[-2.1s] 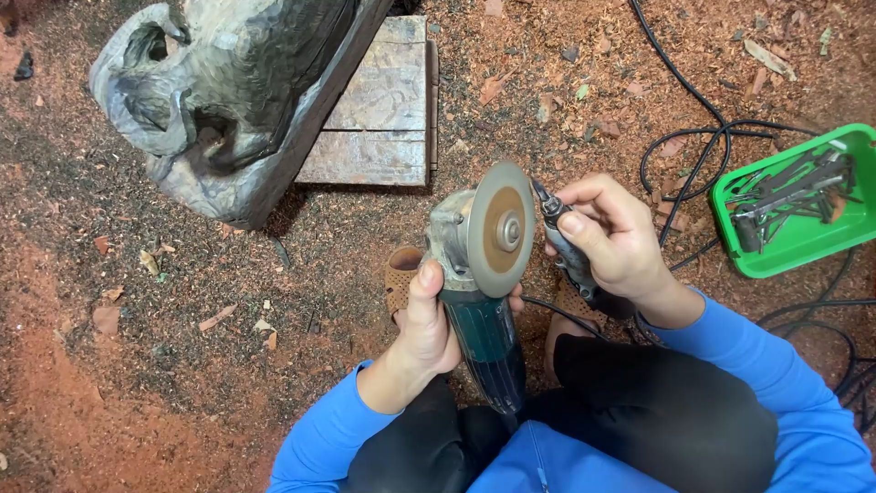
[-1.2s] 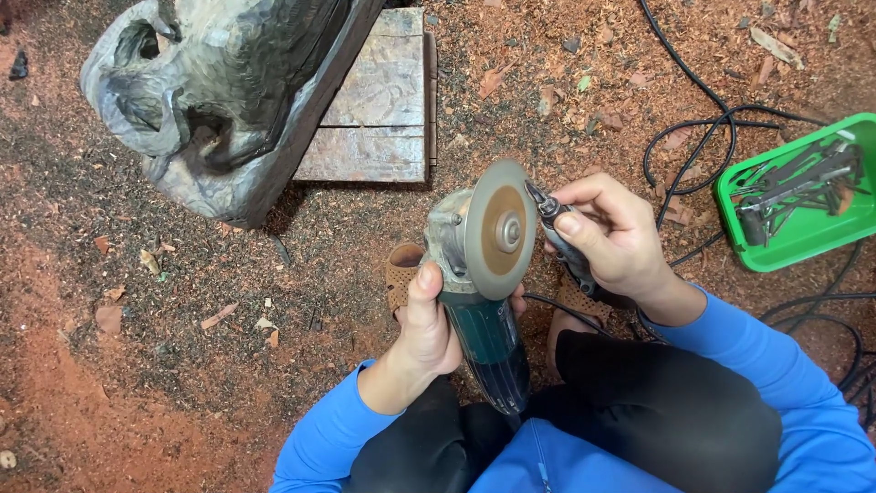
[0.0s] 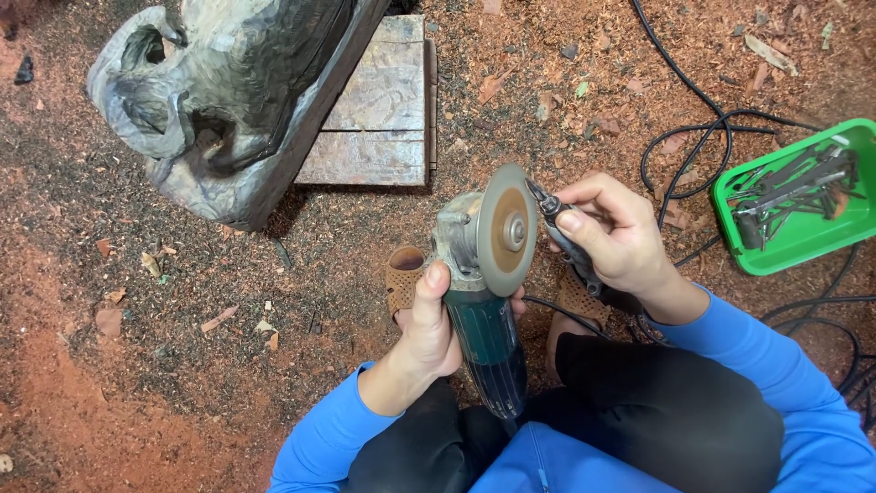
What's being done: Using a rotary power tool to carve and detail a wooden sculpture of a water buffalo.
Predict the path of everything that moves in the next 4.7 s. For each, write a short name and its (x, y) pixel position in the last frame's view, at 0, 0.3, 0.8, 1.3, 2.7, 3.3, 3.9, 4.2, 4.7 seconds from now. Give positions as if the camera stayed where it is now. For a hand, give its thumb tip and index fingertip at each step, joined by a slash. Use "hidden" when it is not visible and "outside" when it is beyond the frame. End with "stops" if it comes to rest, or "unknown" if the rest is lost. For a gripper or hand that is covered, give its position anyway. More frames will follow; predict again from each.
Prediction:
black and silver rotary die grinder: (580, 257) (585, 261) (594, 262) (601, 262) (615, 260) (612, 261) (605, 260) stops
left hand: (427, 254)/(501, 257) (435, 252)/(505, 259) (450, 252)/(509, 260) (453, 253)/(509, 264) (462, 253)/(512, 266) (452, 245)/(516, 262) (440, 246)/(516, 258) (437, 250)/(514, 259) (434, 251)/(516, 260)
right hand: (563, 214)/(553, 202) (568, 216)/(559, 203) (577, 214)/(568, 200) (581, 215)/(577, 199) (583, 219)/(577, 205) (581, 211)/(574, 201) stops

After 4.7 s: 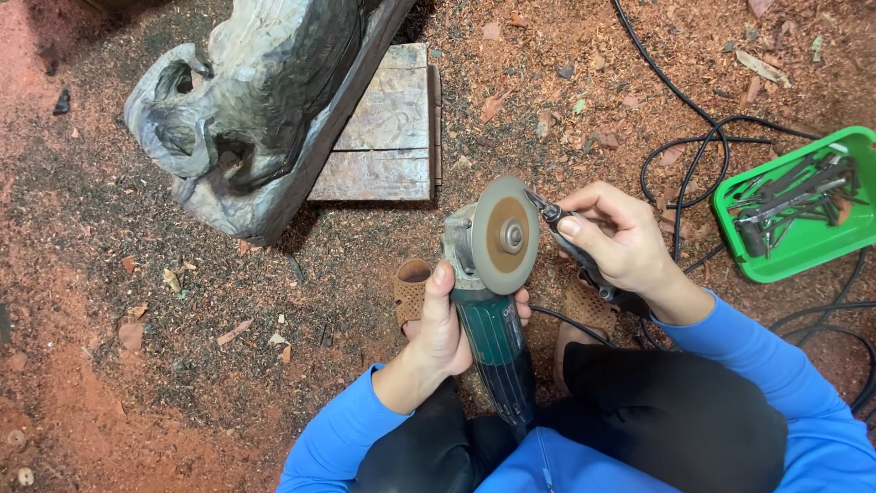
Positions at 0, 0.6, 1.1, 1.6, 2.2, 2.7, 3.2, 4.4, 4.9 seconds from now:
green angle grinder with disc: (486, 304) (484, 304) (451, 297) (452, 304) (457, 306) (459, 307) (448, 306) (432, 271) outside
black and silver rotary die grinder: (593, 270) (593, 271) (601, 273) (597, 276) (593, 278) (592, 280) (588, 280) (505, 155) (505, 155)
left hand: (431, 261)/(509, 270) (429, 259)/(509, 270) (375, 263)/(472, 258) (378, 270)/(472, 263) (384, 275)/(475, 265) (389, 276)/(476, 266) (367, 262)/(474, 283) (360, 250)/(439, 246) (400, 269)/(468, 257)
right hand: (567, 222)/(560, 210) (563, 222)/(555, 210) (596, 221)/(582, 205) (591, 223)/(573, 201) (592, 224)/(560, 214) (595, 226)/(568, 219) (598, 221)/(563, 208) (476, 323)/(456, 293) outside

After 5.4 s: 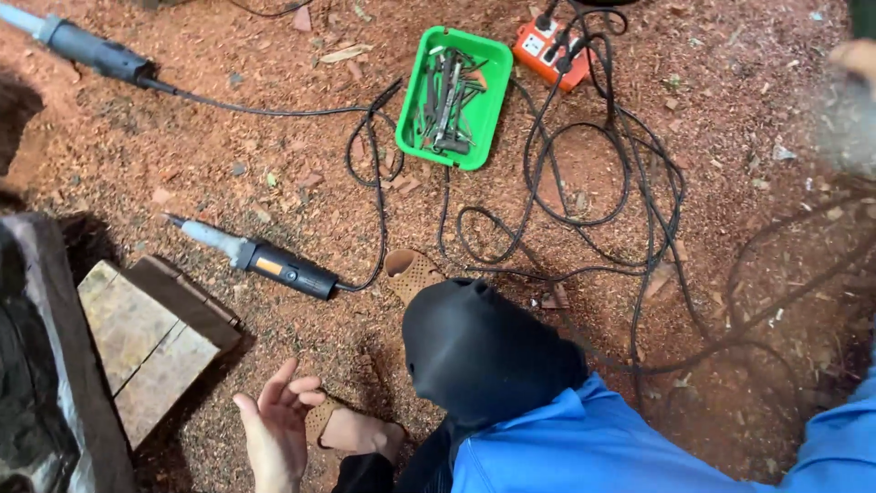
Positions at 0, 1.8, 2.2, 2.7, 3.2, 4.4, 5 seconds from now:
black and silver rotary die grinder: (260, 257) (260, 257) (228, 274) (232, 254) (228, 209) (267, 233) (208, 416)
left hand: (227, 399)/(295, 363) outside outside outside outside outside (24, 437)/(54, 383)

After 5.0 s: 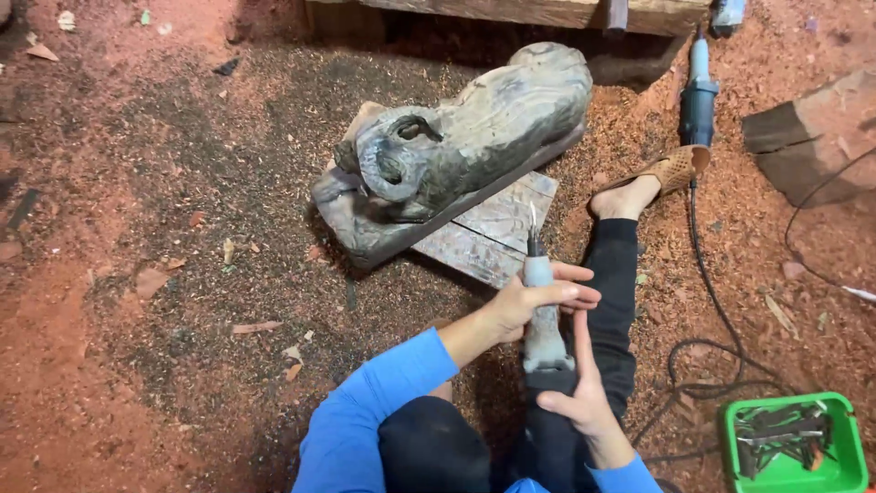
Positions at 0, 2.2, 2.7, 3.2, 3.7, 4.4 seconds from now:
black and silver rotary die grinder: (549, 370) hidden (484, 340) (516, 334) (523, 304) (545, 287)
right hand: (540, 401)/(577, 311) outside (540, 443)/(523, 383) (560, 432)/(532, 395) (565, 412)/(579, 338) (606, 400)/(599, 330)

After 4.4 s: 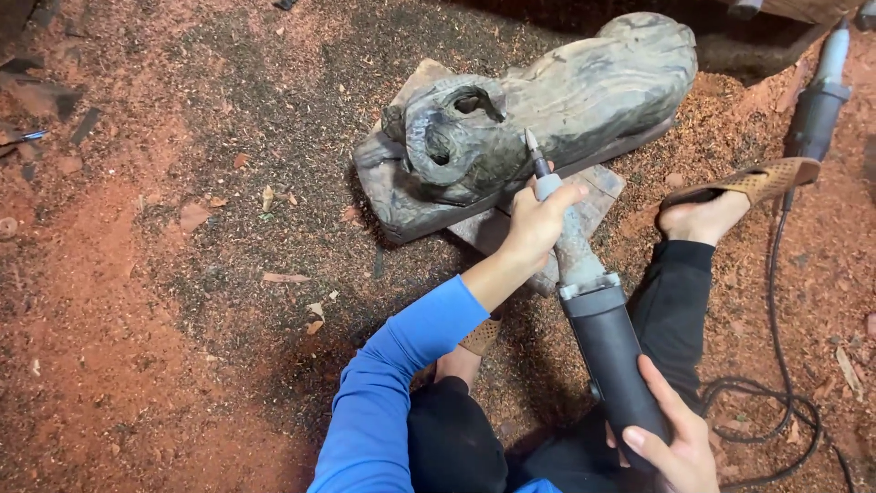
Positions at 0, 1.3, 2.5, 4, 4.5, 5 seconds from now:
black and silver rotary die grinder: (591, 299) (581, 287) (513, 323) (508, 322) stops
left hand: (576, 189)/(558, 170) (559, 193)/(553, 170) (494, 244)/(494, 234) (492, 249)/(494, 256) (491, 251)/(498, 238) (489, 252)/(498, 239)
right hand: (630, 439)/(641, 362) (629, 399)/(628, 334) (541, 423)/(553, 351) (532, 425)/(546, 351) (530, 427)/(544, 353) (526, 429)/(541, 356)

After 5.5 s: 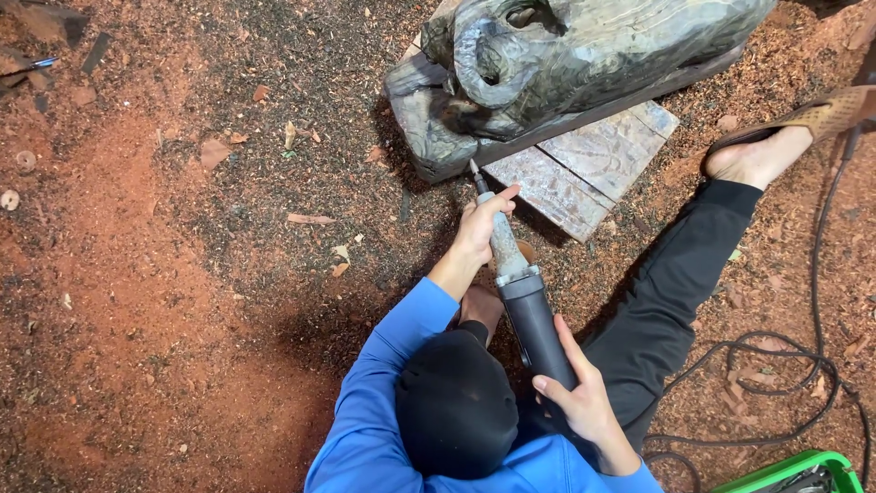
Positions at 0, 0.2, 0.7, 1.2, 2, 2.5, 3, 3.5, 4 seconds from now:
black and silver rotary die grinder: (521, 285) (518, 286) (516, 288) (514, 300) (422, 284) (421, 284) (424, 284) (474, 288) (504, 320)
wooden water buffalo sculpture: (578, 62) (578, 62) (578, 62) (578, 62) (579, 27) (613, 32) (614, 75) (596, 116) (596, 116)
left hand: (507, 206)/(518, 188) (505, 208)/(516, 190) (502, 210)/(513, 191) (483, 224)/(480, 221) (360, 236)/(359, 233) (355, 242)/(354, 238) (358, 236)/(358, 234) (415, 225)/(417, 217) (470, 245)/(472, 233)
right hand: (539, 387)/(558, 315) (538, 389)/(556, 316) (536, 390)/(553, 319) (550, 400)/(553, 325) (509, 92)/(601, 82) (519, 96)/(590, 98) (571, 131)/(623, 95) (594, 230)/(598, 241) (546, 406)/(543, 319)

